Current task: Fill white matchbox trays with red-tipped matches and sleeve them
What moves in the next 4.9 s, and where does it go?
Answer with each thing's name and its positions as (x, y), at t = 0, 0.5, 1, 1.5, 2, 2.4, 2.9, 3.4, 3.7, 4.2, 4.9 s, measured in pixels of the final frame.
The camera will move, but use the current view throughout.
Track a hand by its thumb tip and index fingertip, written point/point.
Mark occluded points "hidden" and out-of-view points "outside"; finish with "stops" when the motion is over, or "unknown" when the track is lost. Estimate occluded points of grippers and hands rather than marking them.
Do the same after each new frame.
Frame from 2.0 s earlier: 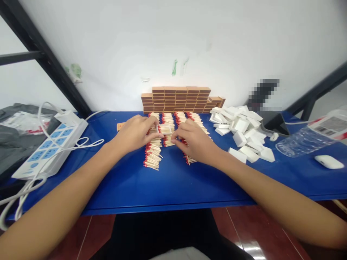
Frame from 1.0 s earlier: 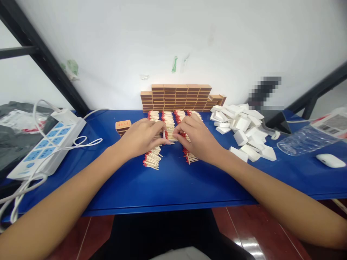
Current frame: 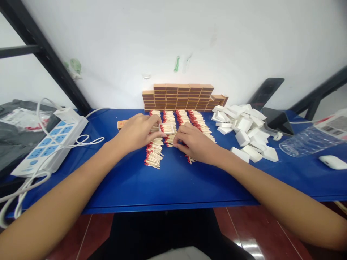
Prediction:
white matchbox tray: (168, 129) (170, 132) (171, 134) (168, 129) (168, 130) (171, 134) (172, 135) (167, 128) (167, 128) (169, 130) (173, 130)
left hand: (164, 134)/(158, 124) (168, 140)/(162, 129) (171, 142)/(165, 131) (164, 134)/(159, 124) (164, 136)/(159, 125) (171, 144)/(164, 131) (173, 144)/(165, 132) (164, 133)/(158, 124) (164, 134)/(159, 125) (167, 135)/(161, 125) (170, 135)/(164, 127)
right hand: (175, 143)/(176, 146) (179, 132)/(178, 136) (180, 131)/(179, 134) (175, 143)/(174, 145) (176, 139)/(177, 140) (177, 137)/(176, 139) (177, 136)/(176, 138) (176, 142)/(175, 143) (174, 144)/(175, 144) (180, 130)/(180, 125) (175, 137)/(173, 126)

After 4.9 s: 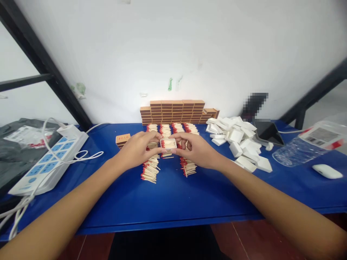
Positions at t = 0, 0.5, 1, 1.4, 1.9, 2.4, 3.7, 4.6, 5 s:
white matchbox tray: (169, 144) (166, 142) (164, 140) (163, 138) (161, 137) (162, 134) (159, 139) hidden hidden
brown matchbox sleeve: hidden hidden (209, 111) (208, 110) (208, 110) (188, 120) (165, 138) (126, 133) (123, 136)
left hand: (166, 149)/(160, 141) (164, 148)/(159, 140) (161, 145)/(157, 138) (159, 143)/(155, 136) (158, 142)/(153, 136) (160, 139)/(154, 134) (165, 143)/(159, 134) (124, 137)/(119, 133) (125, 143)/(121, 130)
right hand: (171, 150)/(169, 139) (209, 131)/(210, 127) (210, 111)/(214, 108) (212, 113)/(209, 112) (213, 111)/(211, 111) (196, 121)/(197, 114) (175, 143)/(165, 141) (183, 133)/(179, 130) (182, 133)/(181, 132)

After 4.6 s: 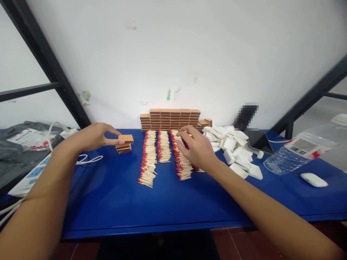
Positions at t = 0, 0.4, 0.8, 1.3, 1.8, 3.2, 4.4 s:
brown matchbox sleeve: (126, 138) (123, 141) (123, 140) (122, 140) (117, 127) (131, 121) (133, 120)
small stack of brown matchboxes: (124, 148) (124, 148) (124, 145) (123, 145) (120, 131) (132, 125) (134, 125)
left hand: (124, 142)/(119, 138) (124, 148)/(121, 136) (126, 153)/(120, 146) (124, 153)/(119, 146) (124, 138)/(118, 133) (136, 130)/(124, 133) (140, 121)/(125, 113)
right hand: (179, 139)/(176, 137) (179, 140)/(178, 138) (179, 140)/(178, 140) (178, 141)/(178, 140) (178, 141)/(178, 141) (179, 142)/(179, 143) (181, 141)/(181, 142)

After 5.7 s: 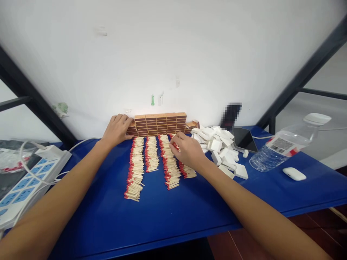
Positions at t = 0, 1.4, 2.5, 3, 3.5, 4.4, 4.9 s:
stack of empty brown sleeves: (132, 127) (132, 127) (93, 170) stops
brown matchbox sleeve: hidden hidden (133, 135) (134, 134) (134, 132) (103, 153) hidden
left hand: (134, 134)/(134, 122) (131, 132)/(135, 119) (119, 144)/(116, 137) (130, 136)/(129, 133) (131, 134)/(130, 134) (104, 154)/(98, 153) (138, 158)/(139, 155)
right hand: (172, 143)/(172, 145) (172, 143)/(173, 145) (173, 144)/(174, 146) (173, 144)/(175, 145) (173, 143)/(174, 144) (178, 139)/(178, 141) (200, 149)/(199, 144)

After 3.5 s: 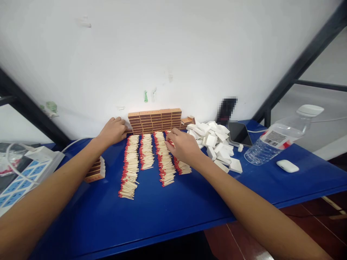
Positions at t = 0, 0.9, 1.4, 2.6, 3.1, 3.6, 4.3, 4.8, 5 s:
brown matchbox sleeve: (128, 131) (97, 152) hidden (90, 158) stops
white matchbox tray: hidden hidden (195, 141) (141, 153) (139, 155) (143, 160) (138, 156) stops
left hand: (125, 132)/(124, 132) (98, 153)/(91, 153) (131, 157)/(132, 154) (136, 162)/(137, 152) (135, 161)/(135, 152) (139, 167)/(137, 156) (135, 163)/(133, 152) stops
right hand: (167, 140)/(169, 141) (172, 136)/(173, 138) (195, 145)/(194, 140) (148, 152)/(152, 156) (152, 170)/(153, 169) (149, 160)/(152, 161) (151, 167)/(152, 168) stops

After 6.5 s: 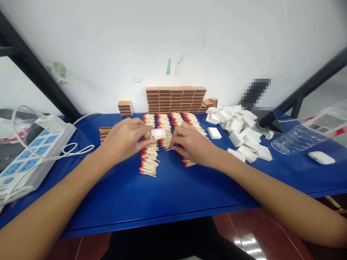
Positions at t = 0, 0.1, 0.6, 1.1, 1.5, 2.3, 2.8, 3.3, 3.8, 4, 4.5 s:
white matchbox tray: (158, 134) (158, 134) (163, 138) (161, 136) (159, 135) (159, 137) (159, 136) (166, 143) (160, 135) stops
left hand: (155, 141)/(152, 130) (155, 141)/(153, 130) (160, 148)/(158, 135) (157, 143)/(155, 132) (156, 142)/(153, 131) (156, 143)/(154, 133) (156, 143)/(153, 132) (163, 151)/(163, 139) (157, 142)/(154, 131) stops
right hand: (173, 145)/(172, 148) (172, 146)/(173, 148) (172, 140)/(173, 142) (172, 139)/(172, 141) (172, 146)/(174, 147) (172, 148)/(174, 149) (171, 147)/(174, 149) (170, 138)/(171, 142) (174, 139)/(174, 142) (172, 146)/(173, 148) (171, 148)/(173, 149)

